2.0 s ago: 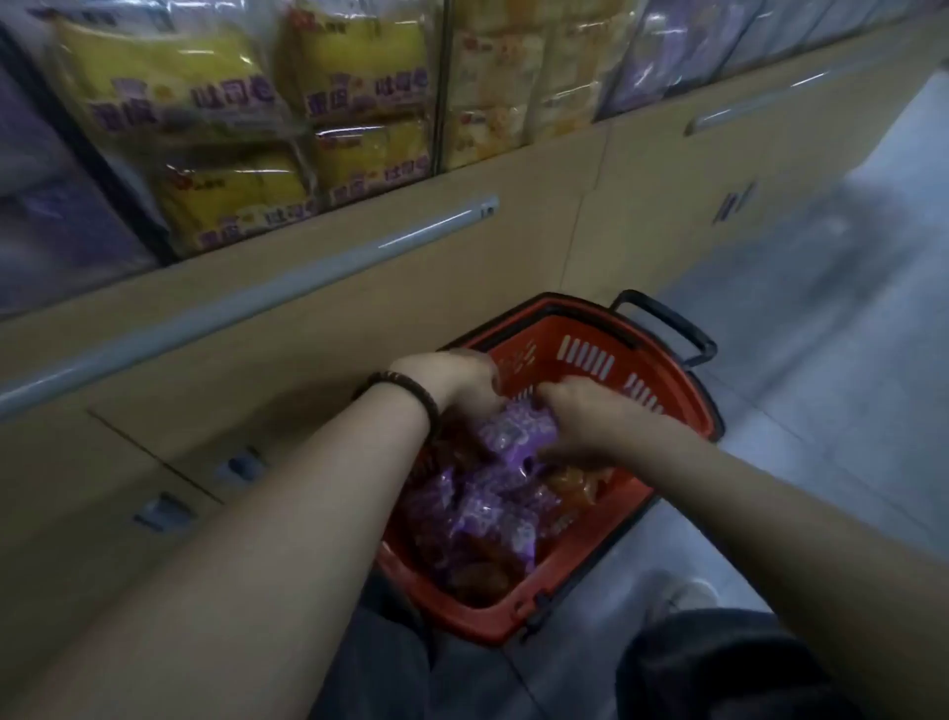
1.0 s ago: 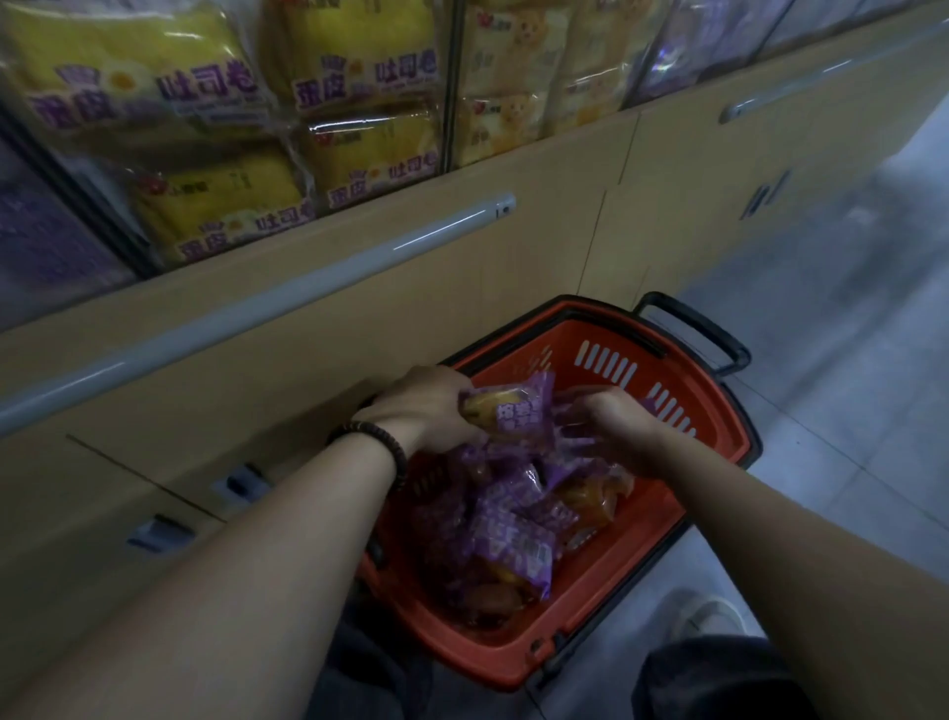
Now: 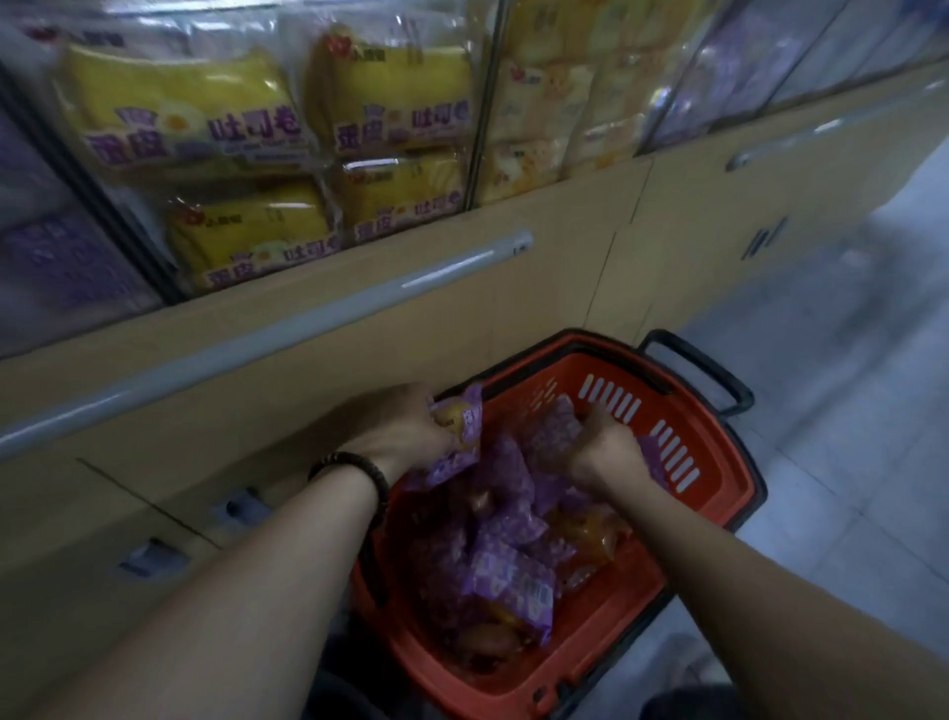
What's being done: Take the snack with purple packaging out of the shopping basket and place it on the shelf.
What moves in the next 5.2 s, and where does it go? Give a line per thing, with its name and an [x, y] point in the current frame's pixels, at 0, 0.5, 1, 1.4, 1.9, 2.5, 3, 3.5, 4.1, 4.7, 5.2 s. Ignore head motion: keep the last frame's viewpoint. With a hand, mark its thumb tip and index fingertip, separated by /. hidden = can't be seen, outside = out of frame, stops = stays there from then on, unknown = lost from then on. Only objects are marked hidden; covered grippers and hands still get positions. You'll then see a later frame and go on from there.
purple snack packet: [452, 435] [468, 385] [496, 387] [529, 324] outside outside outside outside outside outside outside
purple snack packet: [552, 436] [532, 372] [598, 363] [877, 388] hidden outside outside outside outside outside hidden
left hand: [463, 434]/[433, 434] [495, 396]/[505, 390] [511, 374]/[528, 381] [572, 322]/[568, 298] outside outside outside outside outside outside [814, 71]/[837, 33]
right hand: [533, 438]/[579, 432] [547, 396]/[568, 373] [556, 406]/[588, 357] [784, 383]/[745, 307] outside outside outside outside outside outside [810, 103]/[806, 92]

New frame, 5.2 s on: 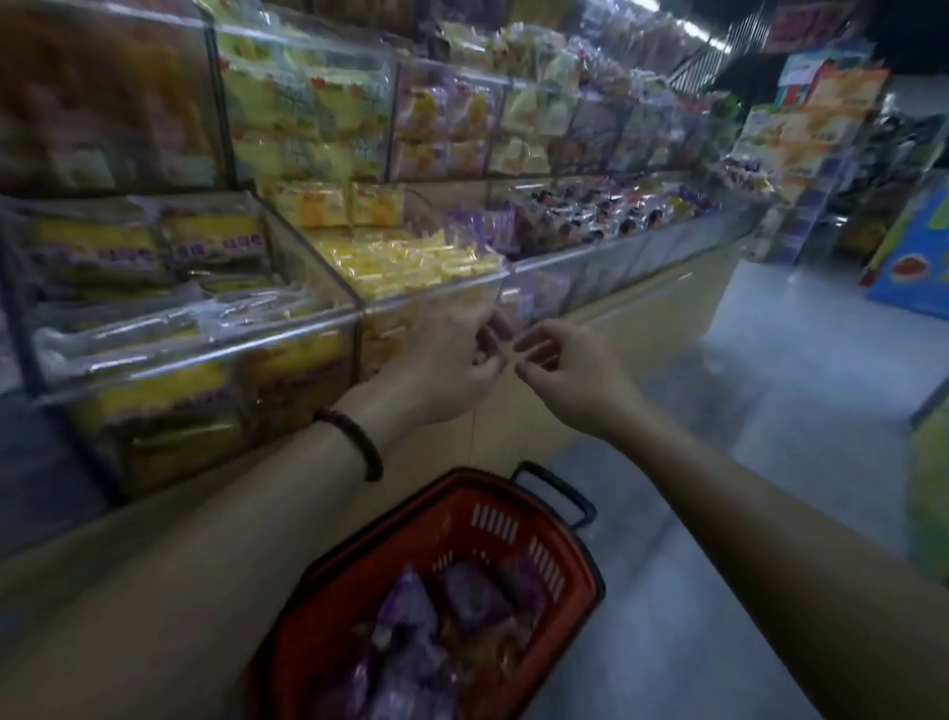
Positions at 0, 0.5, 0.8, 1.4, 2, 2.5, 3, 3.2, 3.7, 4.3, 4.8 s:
purple snack packet: [522, 583] [522, 583] [500, 570] [458, 542] [402, 539] [388, 545] [373, 550] [384, 558] [407, 509] [420, 518] [439, 326]
purple snack packet: [474, 594] [474, 594] [474, 594] [474, 594] [474, 594] [461, 592] [470, 568] [480, 535] [441, 516] [477, 529] [549, 354]
left hand: [508, 354]/[512, 340] [447, 579]/[446, 573] [438, 578]/[434, 574] [427, 547]/[417, 552] [404, 545]/[393, 539] [381, 549]/[384, 532] [374, 551]/[364, 531] [397, 550]/[375, 506] [439, 500]/[430, 502] [452, 535]/[427, 489] [435, 351]/[413, 276]
right hand: [518, 361]/[518, 353] [507, 575]/[517, 565] [499, 590]/[516, 548] [474, 541]/[477, 537] [467, 531]/[465, 532] [467, 573]/[483, 565] [477, 562]/[486, 560] [477, 538]/[488, 528] [463, 526]/[454, 502] [486, 538]/[484, 514] [579, 370]/[567, 331]

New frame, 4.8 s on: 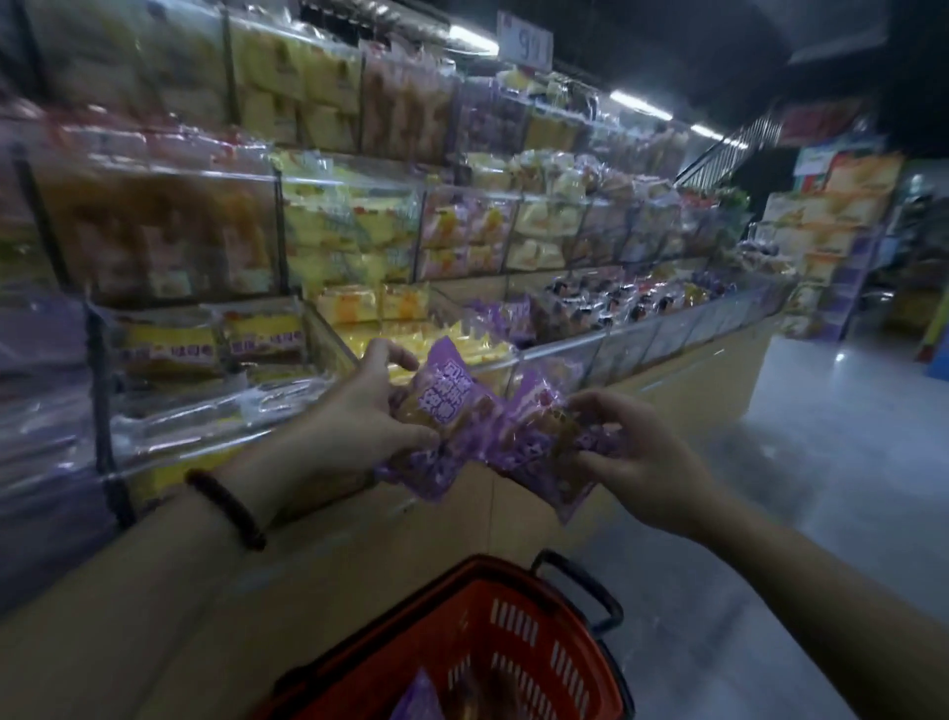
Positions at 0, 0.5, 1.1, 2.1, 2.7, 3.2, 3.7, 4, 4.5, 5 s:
purple snack packet: [440, 416] [475, 252] [456, 281] [503, 307] [489, 314] hidden hidden hidden hidden hidden
purple snack packet: [544, 441] [549, 284] [513, 324] [517, 338] hidden hidden hidden hidden hidden hidden
purple snack packet: hidden hidden hidden hidden hidden hidden outside outside outside [385, 695]
left hand: [437, 438]/[420, 371] [471, 275]/[459, 235] [457, 288]/[451, 267] [456, 295]/[458, 291] [454, 300]/[456, 289] [495, 355]/[493, 344] [413, 696]/[413, 692] [391, 712]/[391, 715] [368, 711]/outside [412, 684]/[409, 692]
right hand: [572, 457]/[558, 420] [568, 293]/[557, 261] [524, 331]/[513, 326] [519, 297]/[517, 288] [491, 326]/[499, 298] [494, 367]/[492, 361] outside/[467, 710] outside outside outside/[415, 704]

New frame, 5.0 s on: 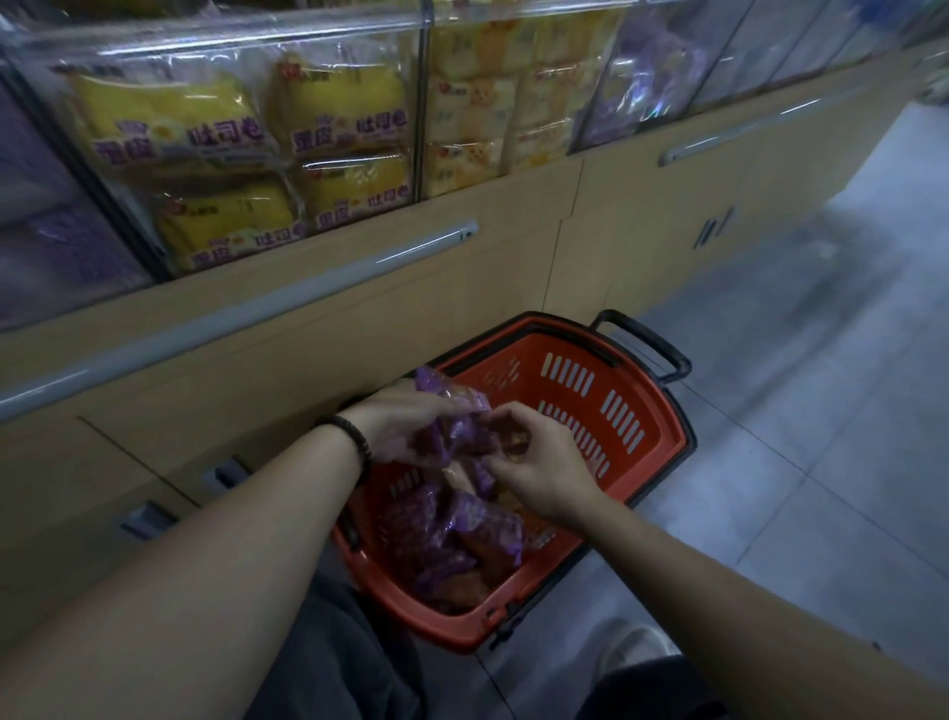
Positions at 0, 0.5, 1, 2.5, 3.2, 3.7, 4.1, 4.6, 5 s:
purple snack packet: [452, 416] [419, 418] [406, 415] outside outside outside outside outside outside
purple snack packet: [485, 528] [467, 513] [495, 477] outside outside outside stops
left hand: [476, 411]/[471, 419] [411, 430]/[421, 419] [404, 416]/[407, 408] outside outside outside outside outside outside
right hand: [484, 458]/[483, 426] [462, 531]/[487, 486] [508, 481]/[505, 486] outside outside outside outside outside outside

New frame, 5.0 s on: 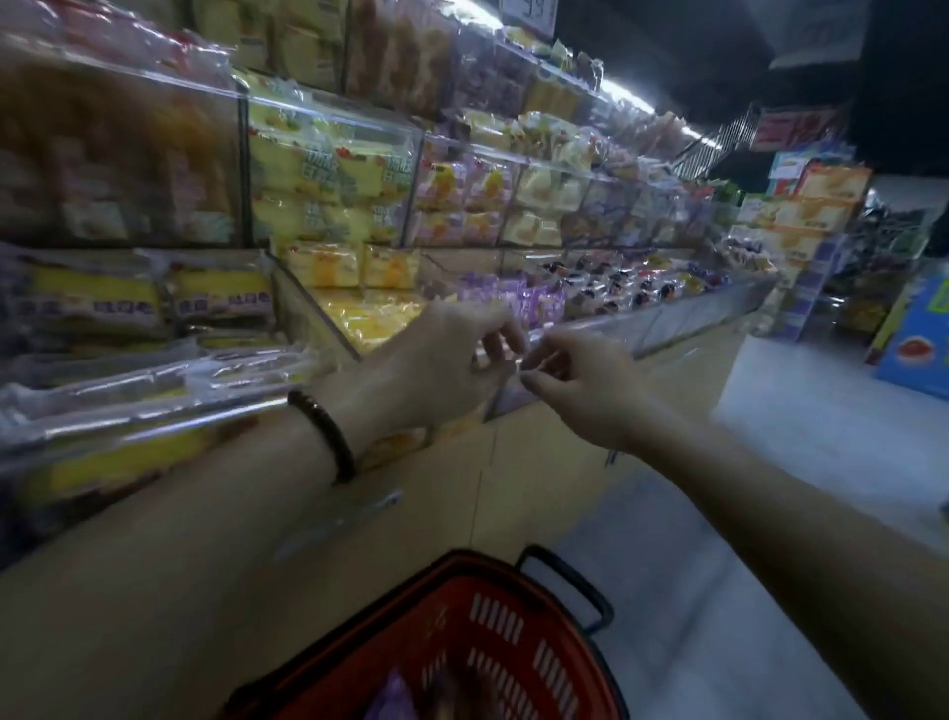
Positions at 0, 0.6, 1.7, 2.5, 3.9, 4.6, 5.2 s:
purple snack packet: outside outside outside outside [438, 546] [471, 255] [479, 270]
purple snack packet: [393, 698] [393, 698] hidden [399, 708] [558, 576] [565, 272] [536, 306]
left hand: [508, 365]/[517, 348] outside/[358, 712] [333, 655]/outside outside/[298, 718] [444, 548]/[429, 522] [476, 251]/[461, 234] [478, 261]/[461, 246]
right hand: [528, 372]/[526, 371] outside outside outside/[376, 717] [569, 616]/[566, 554] [589, 271]/[578, 247] [553, 272]/[541, 242]

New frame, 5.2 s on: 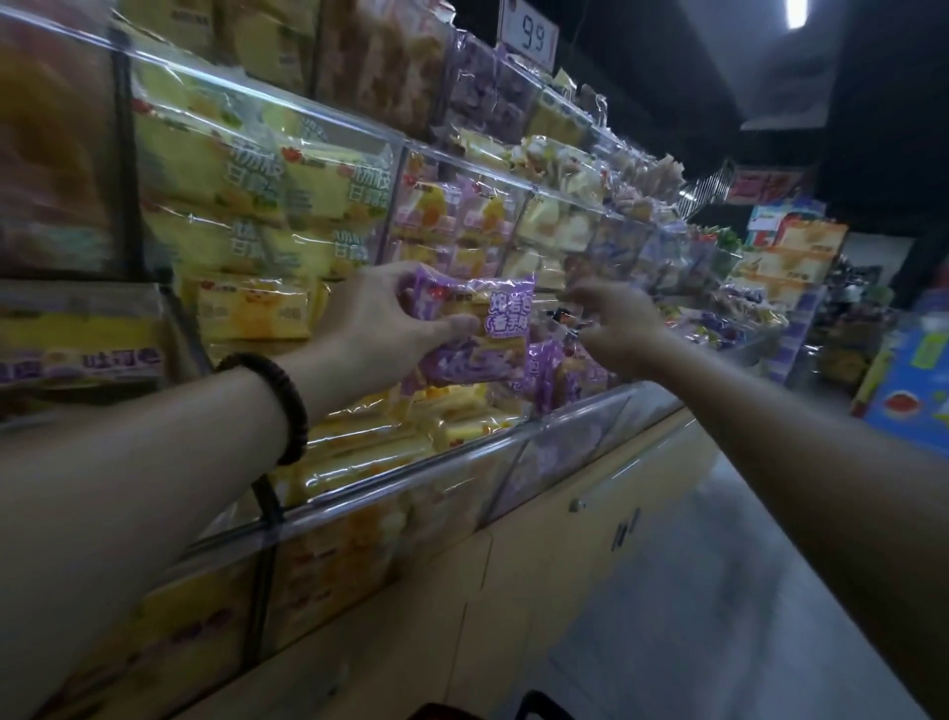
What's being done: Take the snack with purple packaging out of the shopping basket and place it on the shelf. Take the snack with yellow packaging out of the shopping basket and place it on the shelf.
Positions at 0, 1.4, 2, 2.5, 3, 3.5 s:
purple snack packet: [474, 327] [490, 358] [490, 358] hidden hidden hidden
left hand: [477, 320]/[452, 295] [481, 331]/[477, 324] outside outside outside outside
right hand: [573, 332]/[557, 292] [588, 389]/[576, 371] outside outside outside outside

